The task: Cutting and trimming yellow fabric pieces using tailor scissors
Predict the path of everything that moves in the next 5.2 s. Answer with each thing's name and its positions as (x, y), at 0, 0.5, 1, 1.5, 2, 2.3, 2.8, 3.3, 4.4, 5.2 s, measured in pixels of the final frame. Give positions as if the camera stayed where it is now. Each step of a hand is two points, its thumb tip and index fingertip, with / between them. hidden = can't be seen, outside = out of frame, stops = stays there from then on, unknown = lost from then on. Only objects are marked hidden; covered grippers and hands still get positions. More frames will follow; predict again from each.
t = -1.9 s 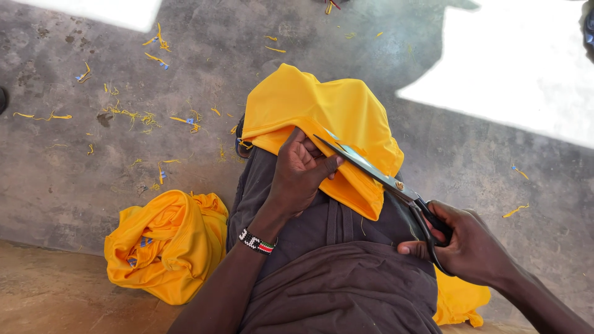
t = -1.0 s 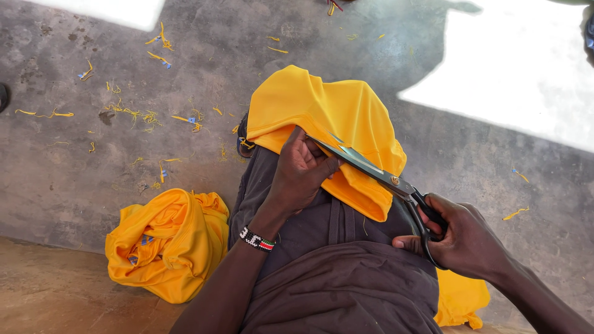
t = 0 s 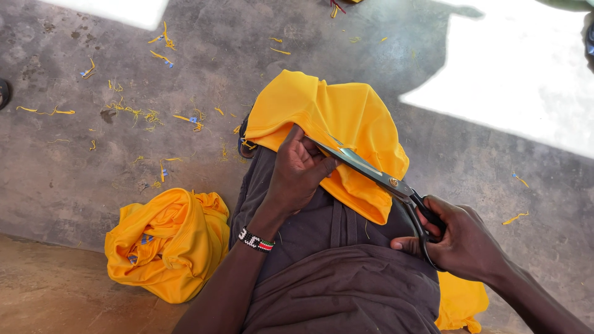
black-handled tailor scissors: (393, 184) (388, 179) (387, 177) (381, 171) (382, 175) (376, 170) (373, 172) (364, 165) (373, 77) (348, 139)
yellow shirt: (334, 134) (335, 136) (335, 135) (336, 135) (334, 134) (335, 133) (332, 139) (327, 138) (330, 139) (336, 146)
left hand: (335, 165)/(327, 133) (339, 164)/(331, 130) (340, 167)/(329, 133) (344, 172)/(325, 122) (331, 162)/(319, 129) (336, 163)/(320, 123) (324, 161)/(311, 120) (328, 166)/(301, 115) (261, 128)/(261, 112) (285, 161)/(294, 146)
right hand: (394, 249)/(432, 237) (393, 245)/(431, 235) (391, 241)/(429, 233) (387, 235)/(412, 227) (384, 245)/(421, 227) (382, 236)/(411, 227) (376, 241)/(409, 223) (370, 229)/(397, 220) (367, 152)/(375, 135) (365, 196)/(378, 192)

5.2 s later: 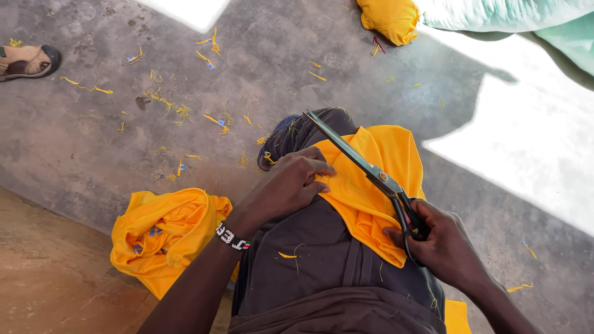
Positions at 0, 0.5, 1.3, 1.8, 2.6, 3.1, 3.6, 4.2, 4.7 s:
black-handled tailor scissors: (381, 177) (411, 183) (381, 187) (371, 188) (415, 135) (537, 146) (544, 199) (360, 136) (359, 117)
yellow shirt: (373, 184) (370, 185) (373, 182) (371, 183) (391, 178) (448, 191) (470, 209) (396, 161) (397, 158)
left hand: (322, 189)/(332, 176) (316, 170)/(315, 173) (306, 176)/(313, 172) (304, 177)/(311, 172) (426, 216)/(426, 209) (370, 191)/(374, 173) (364, 102)/(374, 101) (291, 134)/(301, 121) (338, 163)/(344, 150)
right hand: (390, 236)/(403, 233) (422, 244)/(453, 237) (436, 224)/(438, 198) (428, 229)/(423, 202) (406, 177)/(415, 188) (508, 209)/(506, 193) (525, 272)/(522, 250) (353, 197)/(377, 182) (345, 163)/(359, 161)

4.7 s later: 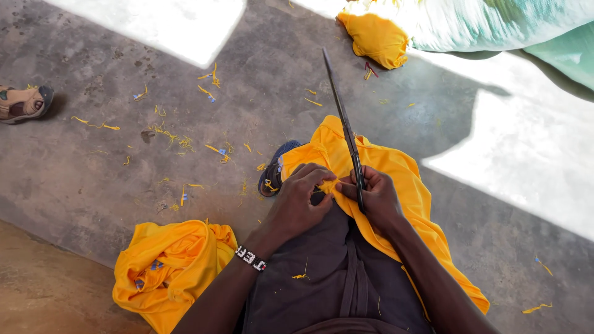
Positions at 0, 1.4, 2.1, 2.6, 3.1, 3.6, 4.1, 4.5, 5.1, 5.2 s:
black-handled tailor scissors: (351, 141) (414, 200) (401, 166) (368, 153) (376, 170) (403, 195) (403, 205) (400, 202) (394, 202) (393, 201)
left hand: (330, 189)/(336, 177) (332, 166)/(330, 165) (310, 144)/(304, 127) (306, 166)/(303, 176) (297, 191)/(284, 189) (313, 185)/(315, 185) (307, 182)/(312, 181) (303, 183)/(311, 181) (308, 181)/(309, 182) (308, 181)/(309, 182)
right hand: (340, 187)/(354, 184) (450, 256)/(472, 239) (397, 224)/(417, 218) (361, 205)/(371, 201) (391, 221)/(404, 213) (433, 244)/(442, 229) (452, 253)/(458, 244) (454, 252)/(456, 236) (434, 251)/(452, 235) (437, 248)/(452, 235)

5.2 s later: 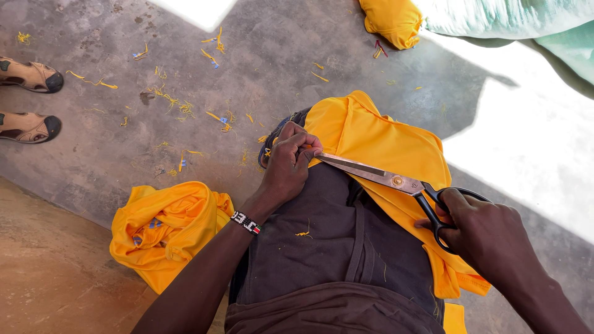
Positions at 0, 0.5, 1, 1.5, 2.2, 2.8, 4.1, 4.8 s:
black-handled tailor scissors: (397, 181) (408, 164) (400, 160) (375, 175) (375, 171) (376, 171) (382, 170) (392, 168)
left hand: (316, 150)/(316, 151) (272, 150)/(257, 147) (311, 138)/(315, 109) (300, 145)/(301, 133) (304, 146)/(304, 141) (307, 139)/(309, 138) (303, 143)/(304, 143) (296, 145)/(294, 145)
right hand: (436, 230)/(452, 218) (412, 217)/(442, 214) (401, 214)/(430, 218) (381, 222)/(411, 230) (380, 218)/(410, 227) (382, 218)/(412, 225) (416, 215)/(427, 198) (407, 214)/(433, 204)

